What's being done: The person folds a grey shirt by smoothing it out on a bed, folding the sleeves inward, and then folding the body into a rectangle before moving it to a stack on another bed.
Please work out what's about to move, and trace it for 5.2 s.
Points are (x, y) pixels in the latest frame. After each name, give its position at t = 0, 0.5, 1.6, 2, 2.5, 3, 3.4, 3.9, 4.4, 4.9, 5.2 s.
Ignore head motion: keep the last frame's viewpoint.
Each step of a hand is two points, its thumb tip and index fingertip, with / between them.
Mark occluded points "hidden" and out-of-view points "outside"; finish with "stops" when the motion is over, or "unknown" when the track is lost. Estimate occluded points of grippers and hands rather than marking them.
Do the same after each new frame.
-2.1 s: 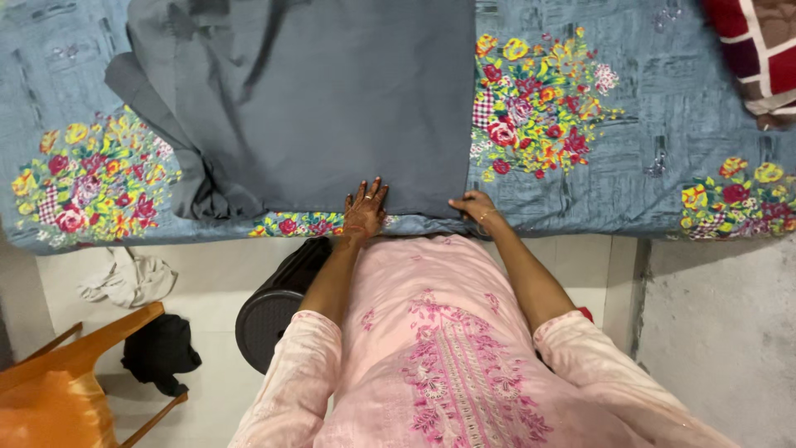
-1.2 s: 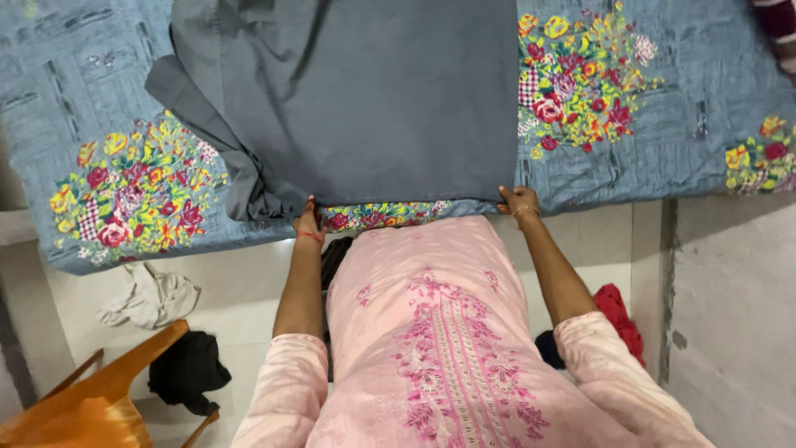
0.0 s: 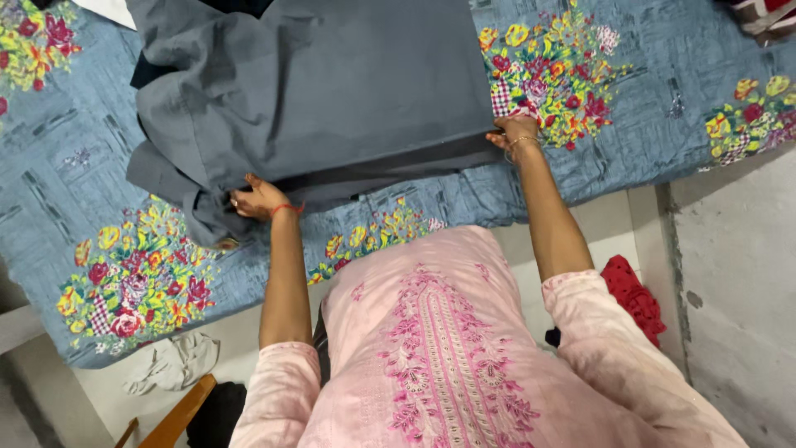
grey long-sleeved shirt: (326, 90) (321, 83) (325, 92) (328, 102) (343, 119) (343, 122) (338, 113) (337, 110) (342, 114) (341, 106) (339, 96)
left hand: (245, 173)/(235, 189) (254, 138)/(237, 147) (286, 195)/(285, 197) (290, 210)/(293, 211) (321, 224)/(325, 237) (341, 192)/(331, 182) (324, 124)/(320, 123) (302, 23)/(291, 3) (291, 21)/(278, 7) (284, 14)/(276, 6) (283, 10)/outside
right hand: (495, 118)/(495, 120) (473, 85)/(475, 81) (480, 127)/(478, 131) (507, 143)/(508, 142) (515, 166)/(521, 161) (478, 134)/(476, 118) (477, 96)/(476, 87) outside outside outside outside

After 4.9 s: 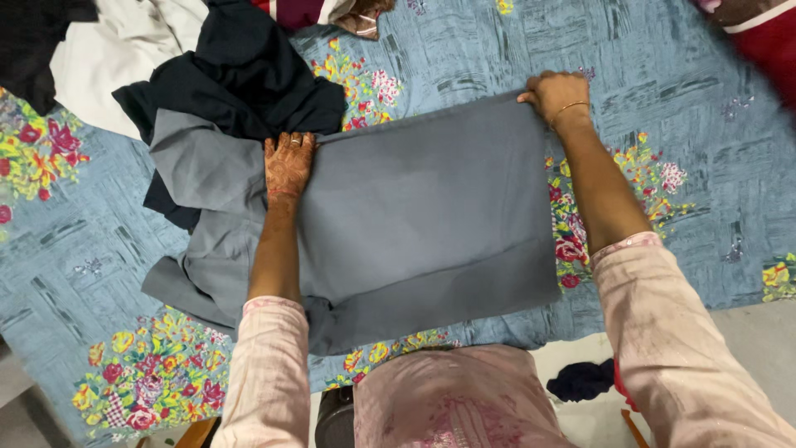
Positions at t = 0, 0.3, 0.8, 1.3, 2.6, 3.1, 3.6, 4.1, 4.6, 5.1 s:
grey long-sleeved shirt: (371, 227) (369, 227) (372, 259) stops
left hand: (316, 144)/(307, 133) (316, 156)/(306, 141) (323, 246)/(327, 231) (328, 271)/(334, 249) (369, 225)/(353, 205) (388, 249)/(355, 229) (370, 221)/(339, 205) (373, 252)/(347, 230) (371, 334)/(351, 311) (352, 375)/(324, 367)
right hand: (517, 96)/(535, 89) (532, 105)/(533, 96) (562, 208)/(551, 194) (559, 237)/(550, 225) (552, 170)/(561, 161) (459, 239)/(479, 209) (453, 222)/(475, 190) (455, 239)/(471, 207) (421, 313)/(426, 282) (432, 335)/(425, 307)

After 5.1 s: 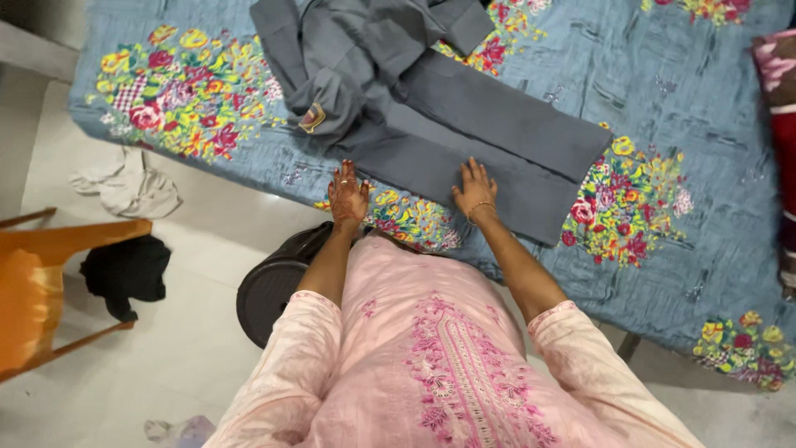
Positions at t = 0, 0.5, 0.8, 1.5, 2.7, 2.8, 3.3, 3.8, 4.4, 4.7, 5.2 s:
left hand: (365, 182)/(347, 161) (298, 136)/(311, 136) (287, 106)/(300, 107) (283, 86)/(304, 95) (287, 118)/(282, 90) (292, 116)/(285, 92) (284, 107)/(282, 102) (284, 106)/(282, 107) (287, 103)/(281, 97) (288, 99)/(284, 96) (280, 87)/(273, 81)
right hand: (453, 188)/(462, 163) (346, 141)/(332, 115) (316, 130)/(282, 96) (321, 134)/(307, 128) (323, 22)/outside (337, 34)/(346, 6) (344, 3)/outside outside (402, 11)/(395, 9) (368, 94)/(374, 82) (371, 83)/(381, 84)

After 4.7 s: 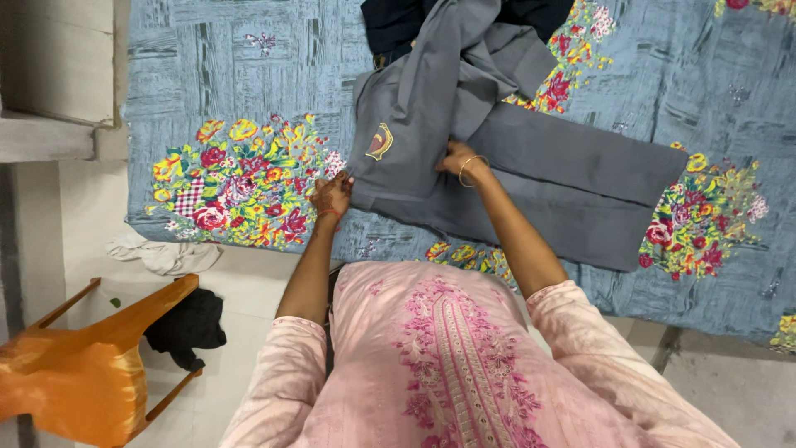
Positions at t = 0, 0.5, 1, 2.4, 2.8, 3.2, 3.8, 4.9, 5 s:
grey long-sleeved shirt: (500, 168) (500, 166) (498, 166) (511, 167) (516, 171) (509, 168) (514, 170) (520, 161) (522, 162)
left hand: (353, 179)/(346, 172) (349, 174)/(340, 169) (389, 150)/(395, 150) (387, 161)/(392, 164) (391, 169)/(384, 169) (378, 172)/(378, 172) (369, 178)/(370, 176) (476, 125)/(465, 127) (478, 119)/(473, 121)
right hand: (439, 164)/(440, 147) (443, 156)/(452, 153) (478, 20)/outside (574, 226)/(568, 231) (582, 248)/(580, 251) (524, 190)/(528, 184) (474, 133)/(473, 138) (486, 179)/(493, 163) (483, 173)/(493, 160)

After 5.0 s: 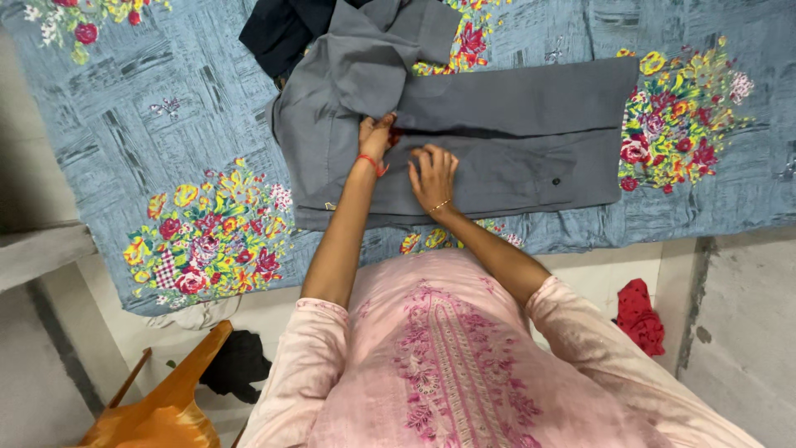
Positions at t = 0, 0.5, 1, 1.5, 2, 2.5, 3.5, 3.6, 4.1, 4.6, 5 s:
left hand: (392, 111)/(390, 113) (387, 134)/(381, 134) (363, 141)/(361, 135) (326, 117)/(311, 95) (312, 78)/(318, 58) (312, 66)/(310, 46) (298, 75)/(310, 47) (297, 71)/(303, 53) (272, 56)/(270, 54) (279, 105)/(269, 99) (318, 169)/(316, 158)
right hand: (409, 167)/(412, 151) (437, 175)/(444, 146) (438, 97)/(439, 90) (427, 34)/(439, 37) (462, 49)/(451, 48) (444, 195)/(442, 191) (417, 92)/(417, 67) (418, 90)/(418, 70) (428, 67)/(429, 60) (411, 156)/(406, 134) (409, 200)/(401, 185)

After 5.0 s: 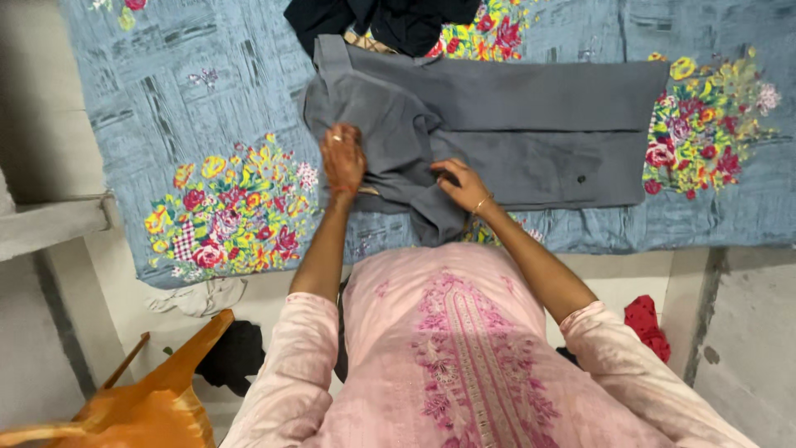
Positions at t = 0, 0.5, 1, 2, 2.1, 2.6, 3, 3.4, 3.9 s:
grey long-sleeved shirt: (479, 131) (483, 142) (494, 152) (499, 156) (500, 153) (496, 137) (496, 131) (492, 124) (487, 122)
left hand: (354, 143)/(354, 131) (389, 221)/(402, 193) (408, 213)/(398, 178) (381, 215)/(388, 193) (373, 211)/(380, 193) (382, 120)/(383, 102) (402, 90)/(396, 79) (381, 91)/(372, 84) (357, 89)/(344, 107)
right hand: (442, 182)/(435, 166) (440, 229)/(434, 203) (489, 237)/(483, 227) (569, 230)/(559, 223) (566, 236)/(558, 230) (612, 137)/(611, 116) (632, 122)/(633, 101) (483, 180)/(475, 179) (448, 167)/(449, 165)

